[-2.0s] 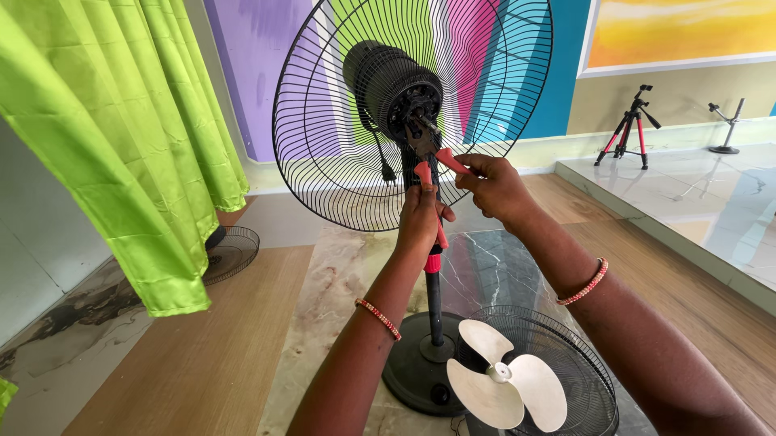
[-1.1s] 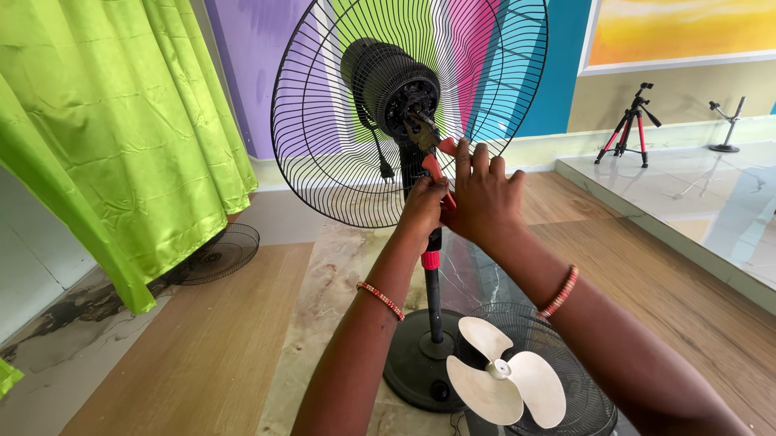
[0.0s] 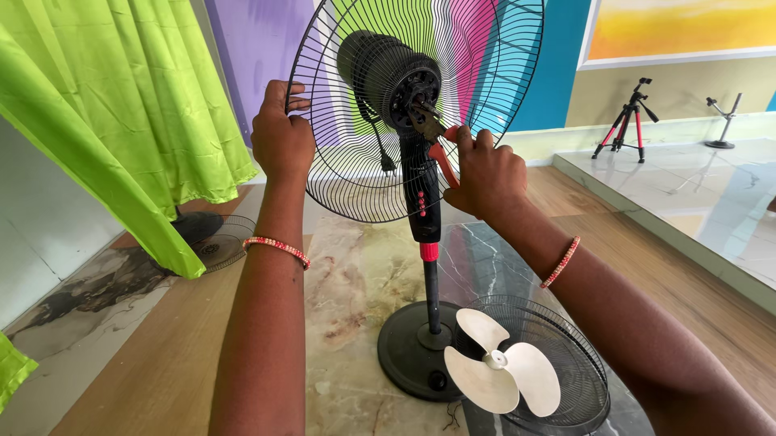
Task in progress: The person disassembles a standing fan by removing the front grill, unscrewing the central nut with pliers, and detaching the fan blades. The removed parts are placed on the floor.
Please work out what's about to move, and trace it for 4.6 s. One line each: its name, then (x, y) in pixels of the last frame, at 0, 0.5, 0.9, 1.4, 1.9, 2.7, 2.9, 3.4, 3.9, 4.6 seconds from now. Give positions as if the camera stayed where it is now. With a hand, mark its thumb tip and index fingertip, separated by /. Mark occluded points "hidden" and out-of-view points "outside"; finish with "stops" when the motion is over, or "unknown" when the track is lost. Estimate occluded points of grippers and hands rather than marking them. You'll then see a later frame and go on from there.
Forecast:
red-handled pliers: (440, 145) (448, 157) (453, 159) (464, 147) (439, 248) (503, 158) (501, 121) (487, 109) stops
black standing fan with rear grill: (409, 99) (419, 102) (427, 104) (435, 92) (424, 99) stops
left hand: (289, 125)/(298, 93) (306, 127)/(310, 99) (328, 126)/(327, 99) (347, 126)/(345, 98) (334, 153)/(313, 107) (514, 220)/(511, 218) (518, 187)/(518, 184) (519, 165)/(517, 168) (524, 146)/(526, 153) (535, 143)/(534, 153)
right hand: (453, 199)/(467, 136) (446, 216)/(474, 151) (449, 215)/(481, 158) (453, 179)/(452, 184) (462, 246)/(466, 241) (533, 156)/(539, 148) (531, 113)/(542, 106) (512, 98)/(528, 87) (506, 91)/(521, 82) (534, 90)/(527, 83)

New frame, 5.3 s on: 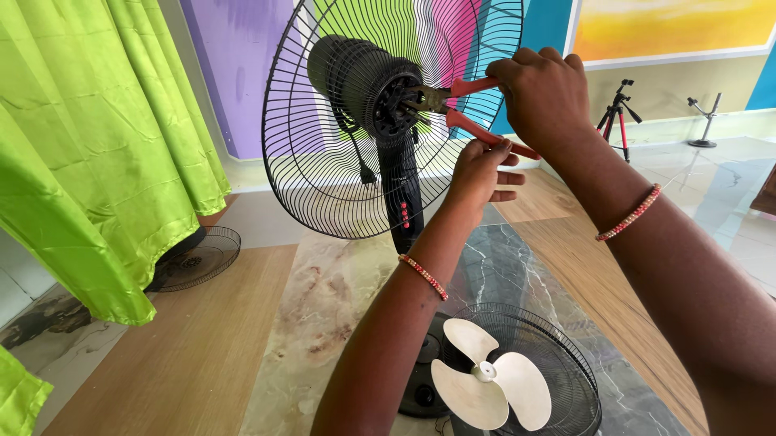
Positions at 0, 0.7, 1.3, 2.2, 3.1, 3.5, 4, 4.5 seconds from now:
red-handled pliers: (458, 104) (467, 100) (462, 100) (458, 91) (470, 101) (476, 109) (473, 105) (470, 102)
left hand: (507, 140)/(509, 147) (517, 137)/(520, 144) (492, 149)/(508, 139) (298, 66)/(286, 45) (292, 75)/(294, 55) (300, 77)/(302, 59) stops
right hand: (503, 82)/(493, 73) (514, 78)/(511, 75) (502, 153)/(508, 68) (503, 102)/(499, 61) (522, 131)/(512, 85) (519, 146)/(517, 95) (514, 129)/(519, 91) (488, 131)/(504, 83)

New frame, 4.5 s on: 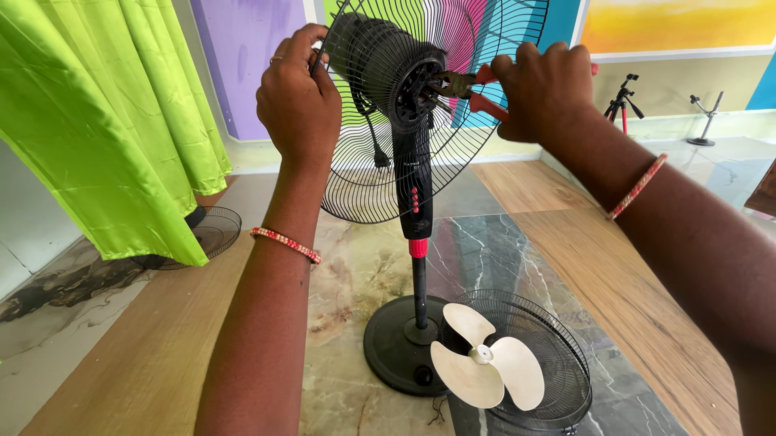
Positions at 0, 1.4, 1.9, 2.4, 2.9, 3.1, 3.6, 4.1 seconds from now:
red-handled pliers: (481, 88) (478, 117) (467, 333) (454, 369) (467, 365) (469, 362) (473, 363) (468, 369)
left hand: (317, 55)/(322, 35) (314, 55)/(318, 36) (315, 69)/(318, 46) (274, 60)/(286, 33) (261, 54)/(272, 34) (269, 48)/(276, 35) (377, 106)/(375, 67) (404, 78)/(410, 73)
right hand: (498, 118)/(516, 71) (484, 169)/(509, 117) (454, 348)/(457, 336) (451, 390)/(453, 389) (459, 380)/(462, 383) (461, 376)/(465, 380) (465, 380)/(470, 382) (465, 390)/(470, 387)

